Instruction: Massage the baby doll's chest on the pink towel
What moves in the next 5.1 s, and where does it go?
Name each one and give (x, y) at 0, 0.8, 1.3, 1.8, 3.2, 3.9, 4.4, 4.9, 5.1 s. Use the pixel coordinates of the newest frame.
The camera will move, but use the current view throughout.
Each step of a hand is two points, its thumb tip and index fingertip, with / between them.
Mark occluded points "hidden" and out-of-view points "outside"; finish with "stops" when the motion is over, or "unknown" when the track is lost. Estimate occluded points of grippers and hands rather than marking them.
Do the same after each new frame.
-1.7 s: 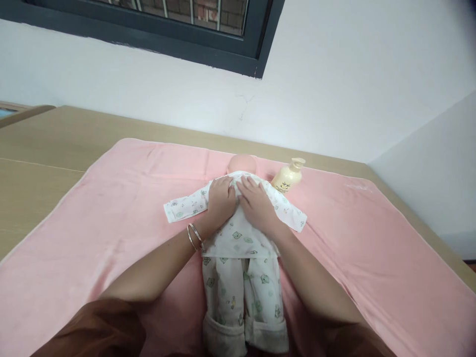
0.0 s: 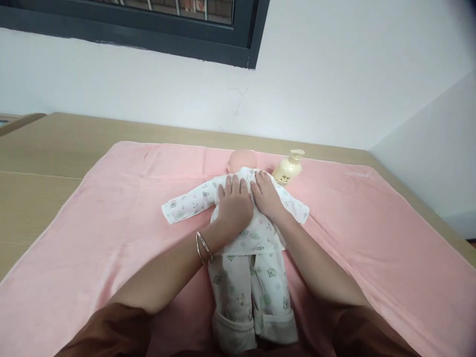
left hand: (247, 194)/(243, 180) (236, 185)/(238, 174) (236, 186)/(235, 176) (234, 185)/(236, 176) (237, 186)/(239, 187) (242, 194)/(242, 195) (242, 195)/(247, 192) (233, 178)/(235, 181) (230, 169)/(232, 169)
right hand: (253, 182)/(256, 172) (247, 194)/(248, 178) (247, 196)/(249, 179) (246, 190)/(248, 176) (247, 189)/(242, 179) (246, 186)/(249, 173) (246, 186)/(248, 172) (249, 189)/(243, 175) (238, 195)/(238, 178)

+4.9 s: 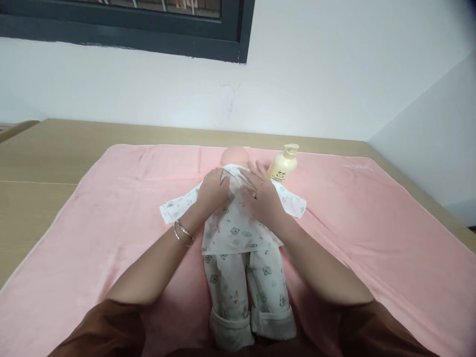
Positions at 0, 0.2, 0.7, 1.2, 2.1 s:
left hand: (226, 176)/(230, 180) (222, 168)/(226, 167) (237, 180)/(241, 179) (232, 174)/(235, 164) (272, 134)/(279, 140)
right hand: (243, 187)/(236, 173) (233, 194)/(232, 177) (239, 189)/(238, 170) (231, 194)/(228, 178) (280, 160)/(284, 140)

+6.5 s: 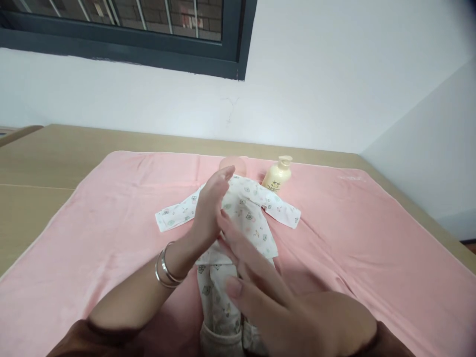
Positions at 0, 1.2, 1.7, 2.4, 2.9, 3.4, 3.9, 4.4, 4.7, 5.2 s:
left hand: (219, 176)/(232, 167) (222, 191)/(226, 183) (221, 192)/(226, 184) (223, 185)/(225, 179) (231, 193)/(229, 184) (230, 192)/(229, 184) (230, 193)/(228, 184) (229, 191)/(226, 181) (230, 194)/(231, 186) (229, 196)/(230, 185)

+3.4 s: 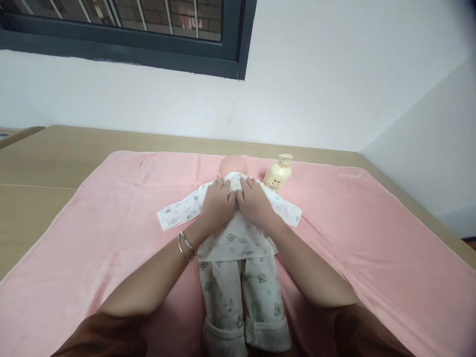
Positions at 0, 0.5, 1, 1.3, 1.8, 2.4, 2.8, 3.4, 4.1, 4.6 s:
left hand: (231, 191)/(230, 183) (231, 192)/(229, 183) (229, 189)/(226, 180) (231, 193)/(232, 185) (230, 194)/(230, 184) (227, 194)/(229, 193) (231, 197)/(231, 188) (229, 191)/(227, 181) stops

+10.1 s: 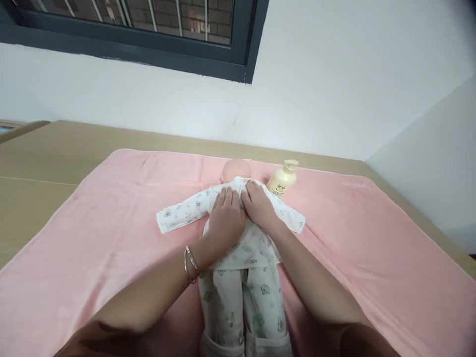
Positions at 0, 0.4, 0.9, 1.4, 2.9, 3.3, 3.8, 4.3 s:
left hand: (239, 206)/(237, 192) (236, 201)/(234, 191) (234, 202)/(235, 198) (231, 193)/(233, 185) stops
right hand: (245, 190)/(241, 191) (244, 194)/(240, 191) (242, 198)/(241, 191) stops

